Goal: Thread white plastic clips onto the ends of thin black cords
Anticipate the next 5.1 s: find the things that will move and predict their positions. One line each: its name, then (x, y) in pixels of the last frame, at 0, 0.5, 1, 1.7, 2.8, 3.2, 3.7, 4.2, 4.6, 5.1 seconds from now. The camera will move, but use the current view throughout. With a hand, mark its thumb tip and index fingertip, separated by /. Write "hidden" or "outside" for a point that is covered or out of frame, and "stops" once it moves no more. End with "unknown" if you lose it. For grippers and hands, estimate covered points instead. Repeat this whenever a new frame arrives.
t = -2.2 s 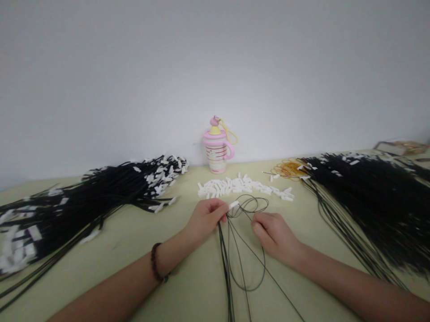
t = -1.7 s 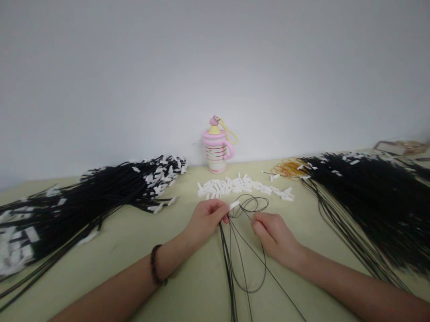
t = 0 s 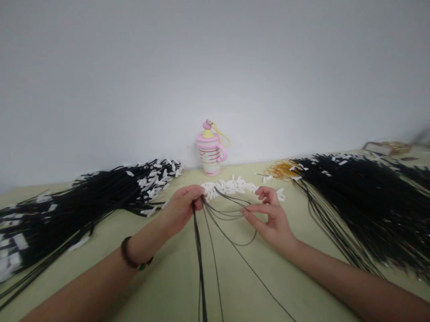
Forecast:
bunch of thin black cords with white clip: (212, 200) (219, 233) (229, 223) (222, 214) (227, 216) (227, 216) (227, 217) (228, 217) (230, 224) (230, 224)
left hand: (205, 190)/(202, 200) (215, 222)/(210, 229) (227, 217)/(223, 227) (219, 208)/(216, 221) (222, 211)/(219, 224) (222, 212)/(218, 224) (221, 212)/(219, 224) (224, 214)/(220, 224) (227, 220)/(225, 229) (227, 220)/(225, 228)
right hand: (246, 213)/(244, 211) (249, 212)/(239, 213) (236, 249)/(239, 249) (323, 140)/(315, 141) (237, 225)/(239, 237) (237, 225)/(239, 237) (237, 223)/(240, 235) (239, 224)/(242, 230) (242, 231)/(244, 233) (241, 232)/(237, 234)

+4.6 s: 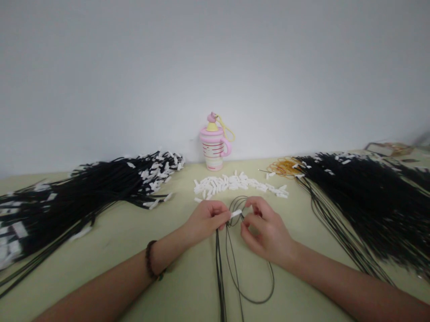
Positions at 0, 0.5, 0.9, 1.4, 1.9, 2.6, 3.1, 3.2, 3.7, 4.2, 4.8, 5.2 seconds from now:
bunch of thin black cords with white clip: (234, 218) (234, 218) (234, 219) (220, 199) (230, 233) (229, 217) (227, 212) (227, 210) (222, 204) stops
left hand: (232, 215)/(229, 223) (232, 214)/(229, 222) (232, 215)/(229, 223) (216, 191)/(214, 202) (225, 229)/(220, 234) (226, 210)/(224, 219) (223, 205)/(223, 215) (222, 203)/(223, 211) (218, 199)/(218, 206) (218, 199)/(218, 208) stops
right hand: (246, 226)/(249, 228) (246, 226)/(242, 229) (246, 226)/(241, 227) (248, 220)/(242, 217) (257, 199)/(251, 196) (247, 230)/(237, 223) (273, 176)/(267, 175) (253, 196)/(249, 193) (253, 227)/(256, 237) stops

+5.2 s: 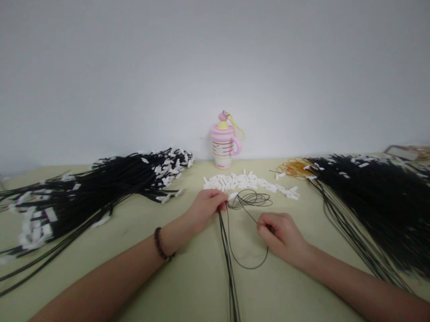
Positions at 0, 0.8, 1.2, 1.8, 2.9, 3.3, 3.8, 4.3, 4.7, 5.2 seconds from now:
bunch of thin black cords with white clip: (232, 203) (233, 204) (245, 217) (246, 221) (242, 229) (241, 214) stops
left hand: (228, 197)/(228, 206) (228, 198)/(226, 208) (243, 213)/(242, 221) (245, 217)/(242, 224) (239, 223)/(234, 229) (237, 207)/(235, 217) stops
right hand: (262, 226)/(265, 236) (260, 228)/(262, 234) (257, 226)/(260, 232) (258, 228)/(254, 226) (266, 204)/(259, 200) (264, 218)/(258, 212) (231, 231)/(238, 240) (234, 232)/(243, 241) stops

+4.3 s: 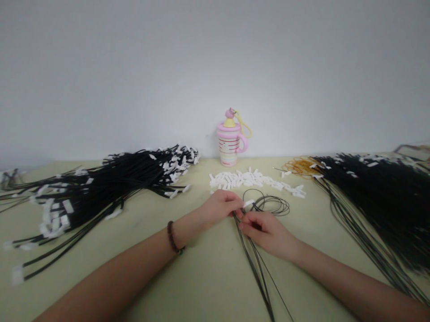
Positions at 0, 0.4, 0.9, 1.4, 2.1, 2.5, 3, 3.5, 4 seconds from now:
right hand: (242, 227)/(250, 236) (242, 232)/(249, 237) (241, 230)/(248, 236) (246, 222)/(252, 230) outside unknown

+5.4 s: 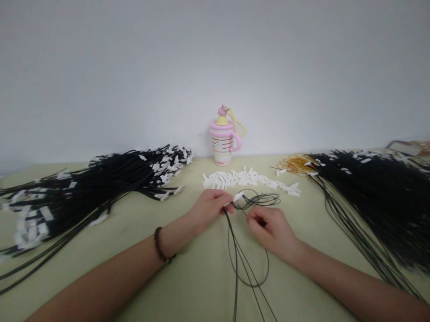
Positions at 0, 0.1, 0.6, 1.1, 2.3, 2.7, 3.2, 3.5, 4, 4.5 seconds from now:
bunch of thin black cords with white clip: (238, 204) (238, 204) (238, 204) (239, 204) (234, 198) (245, 225) (243, 215) stops
left hand: (234, 197)/(235, 207) (234, 197)/(235, 207) (234, 197)/(235, 208) (235, 198)/(235, 208) (231, 188)/(231, 199) (238, 218)/(232, 225) (239, 210)/(237, 219) stops
right hand: (253, 220)/(254, 228) (252, 220)/(253, 227) (252, 220)/(254, 228) (252, 219)/(254, 227) (244, 221)/(240, 222) (263, 196)/(253, 193) (241, 235)/(245, 243) (237, 238)/(244, 248) (237, 233)/(245, 243) (240, 244)/(233, 245)

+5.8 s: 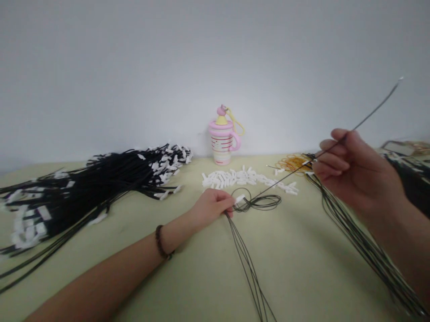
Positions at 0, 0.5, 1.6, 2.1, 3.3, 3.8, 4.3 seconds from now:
bunch of thin black cords with white clip: (239, 207) (234, 200) (236, 201) (236, 201) (245, 216) (246, 210) (235, 198)
left hand: (235, 201)/(233, 211) (230, 193)/(230, 204) (232, 193)/(234, 201) (233, 194)/(235, 201) (243, 216)/(242, 227) (243, 205)/(245, 212) (231, 191)/(233, 199)
right hand: (340, 137)/(328, 137) (253, 218)/(255, 225) (253, 220)/(257, 228) (252, 220)/(255, 229) (250, 224)/(246, 225) (249, 216)/(245, 221) (248, 212)/(244, 216)

